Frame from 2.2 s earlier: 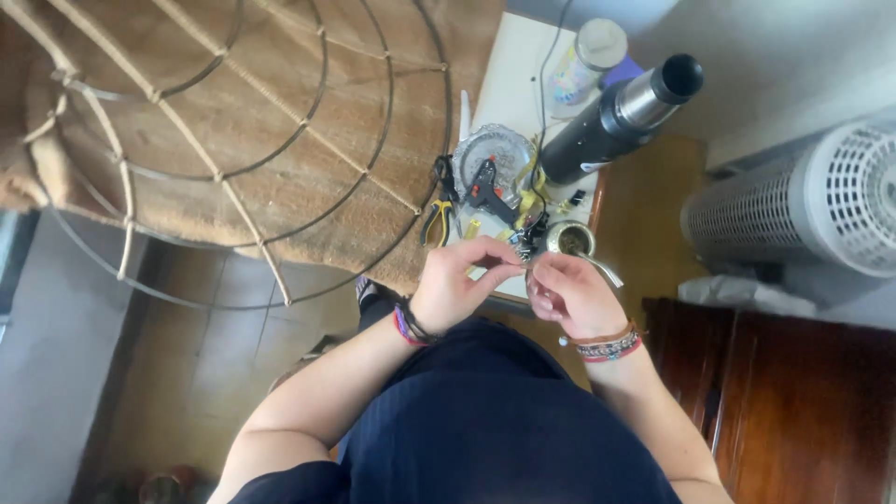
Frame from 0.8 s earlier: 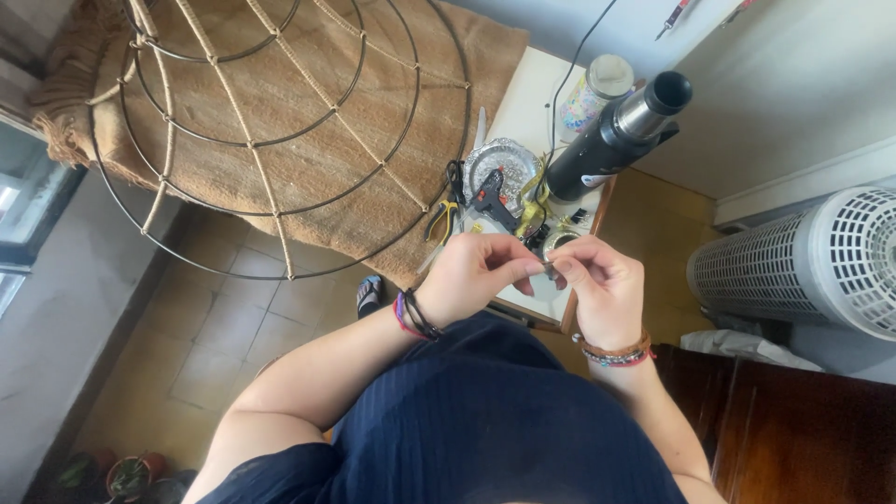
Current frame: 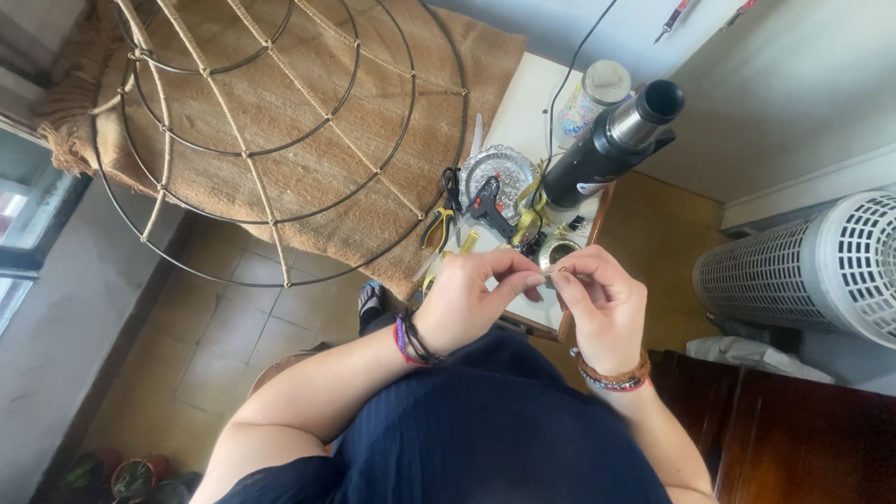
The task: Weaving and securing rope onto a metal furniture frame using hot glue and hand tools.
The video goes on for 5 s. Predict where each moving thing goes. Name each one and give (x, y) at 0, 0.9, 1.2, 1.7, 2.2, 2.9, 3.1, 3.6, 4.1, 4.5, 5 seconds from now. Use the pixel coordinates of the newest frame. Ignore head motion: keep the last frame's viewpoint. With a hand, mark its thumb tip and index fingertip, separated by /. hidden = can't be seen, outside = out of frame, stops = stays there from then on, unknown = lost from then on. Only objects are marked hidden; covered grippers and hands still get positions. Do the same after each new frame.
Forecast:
small tan piece of jute cord: (547, 276) (549, 269) (548, 268) (544, 268) (539, 258) (540, 258) (542, 256) (541, 257) (531, 275) (529, 267) (519, 268)
left hand: (537, 272)/(542, 283) (540, 269)/(540, 275) (537, 266)/(540, 279) (529, 260)/(542, 283) (534, 255)/(537, 283) (531, 253)/(535, 277) (533, 253)/(536, 277) (532, 257)/(533, 251) (519, 269)/(525, 275) (536, 284)/(523, 273) (515, 262)/(515, 269)
right hand: (556, 270)/(550, 276) (559, 250)/(553, 263) (561, 251)/(552, 263) (561, 246)/(557, 258) (558, 251)/(544, 249) (550, 255)/(547, 258) (547, 256)/(547, 259) (555, 259)/(551, 261) (542, 277)/(539, 282) (532, 278)/(533, 282) (533, 268)/(527, 272)

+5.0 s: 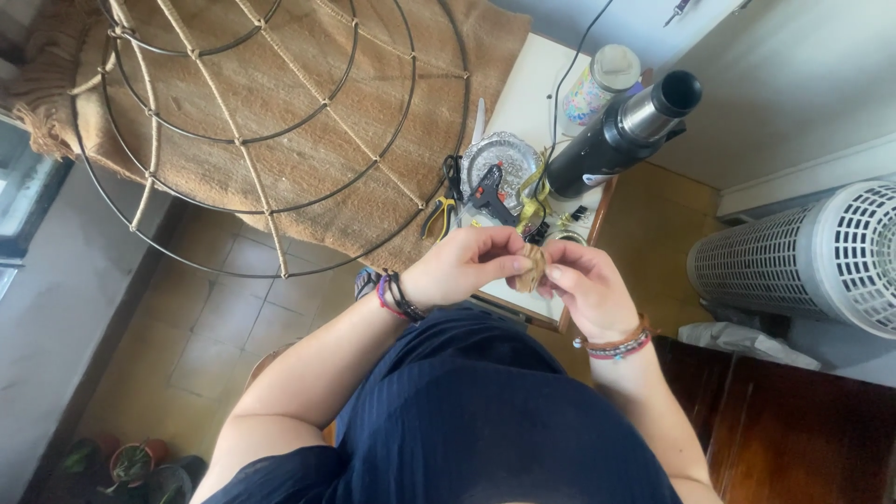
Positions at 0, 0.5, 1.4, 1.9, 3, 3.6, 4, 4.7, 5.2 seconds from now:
small tan piece of jute cord: (529, 267) (516, 256) (499, 269) (488, 262) (435, 207) (389, 202) (348, 183) (354, 177) (352, 162)
left hand: (526, 262)/(525, 269) (512, 257)/(508, 263) (497, 266)/(490, 279) (485, 266)/(484, 276) (417, 222)/(418, 226) (372, 196)/(374, 217) (345, 171)/(324, 197) (353, 190)/(356, 192) (353, 175)/(338, 202)
right hand: (544, 267)/(536, 271) (526, 259)/(522, 275) (513, 259)/(515, 277) (489, 244)/(498, 256) (442, 180)/(454, 191) (405, 180)/(411, 197) (467, 170)/(469, 184) (365, 150)/(374, 171) (358, 168)/(369, 184)

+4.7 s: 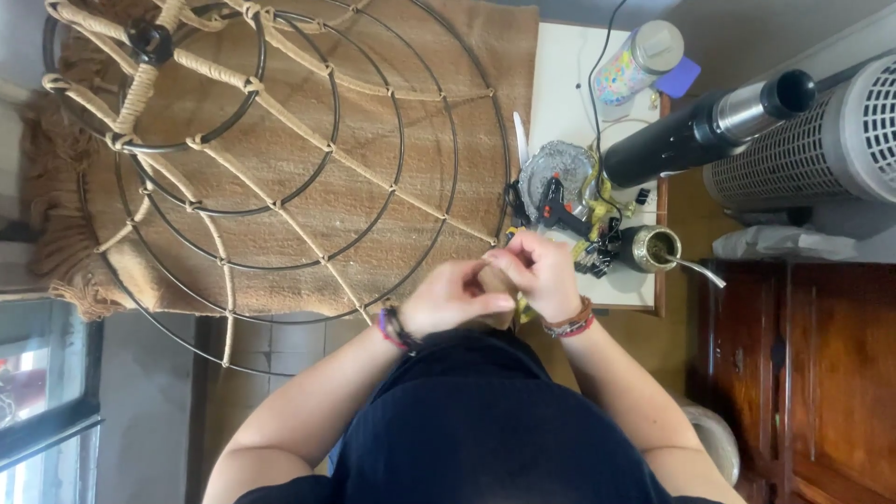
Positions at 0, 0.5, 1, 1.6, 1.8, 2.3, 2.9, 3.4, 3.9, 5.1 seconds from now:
small tan piece of jute cord: (494, 281) (486, 267) (478, 252) (469, 230) (481, 226) (520, 235) (637, 303) (739, 363) (828, 394) outside
black-handled scissors: (515, 210) (515, 210) (515, 210) (531, 198) (537, 213) (582, 251) (691, 351) (745, 392) (794, 413) (854, 447)
left hand: (514, 304)/(502, 296) (503, 286)/(490, 313) (486, 248)/(477, 256) (466, 221)/(474, 214) (481, 225)/(486, 206) (519, 241)/(524, 216) (711, 349)/(717, 321) (740, 377)/(738, 352) (825, 406)/(843, 384) outside
right hand: (491, 247)/(503, 264) (481, 262)/(495, 274) (494, 203)/(512, 201) (530, 197)/(538, 193) (561, 223)/(577, 203) (550, 278)/(560, 238) (666, 380)/(687, 309) (738, 436)/(727, 406) (763, 449)/(768, 418) (826, 473)/(824, 449)

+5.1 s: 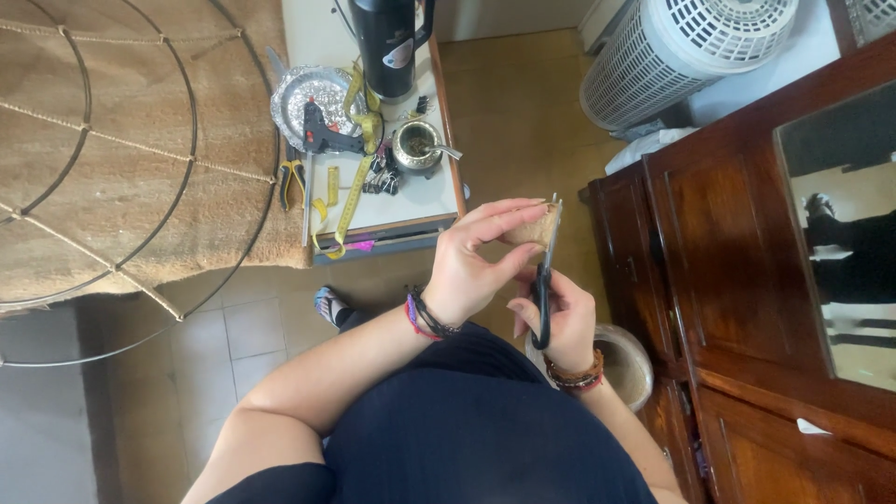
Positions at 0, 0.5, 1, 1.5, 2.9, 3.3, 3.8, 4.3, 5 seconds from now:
small tan piece of jute cord: (533, 225) (553, 239) (568, 235) (540, 265) (536, 214) (537, 221) (539, 224) (538, 224) (543, 234)
black-handled scissors: (545, 269) (566, 264) (588, 261) (599, 234) (575, 253) (540, 263) (540, 262) (542, 261) (568, 253)
left hand: (539, 245)/(541, 208) (559, 258)/(568, 222) (571, 254)/(581, 216) (528, 266)/(542, 194) (530, 232)/(526, 200) (530, 239)/(531, 206) (529, 242)/(531, 208) (532, 241)/(535, 206) (537, 248)/(547, 215)
right hand: (510, 300)/(518, 279) (528, 291)/(534, 286) (547, 280)/(553, 277) (546, 257)/(573, 251) (548, 275)/(548, 253) (506, 298)/(512, 273) (505, 296)/(512, 273) (506, 287)/(513, 275) (527, 270)/(536, 267)

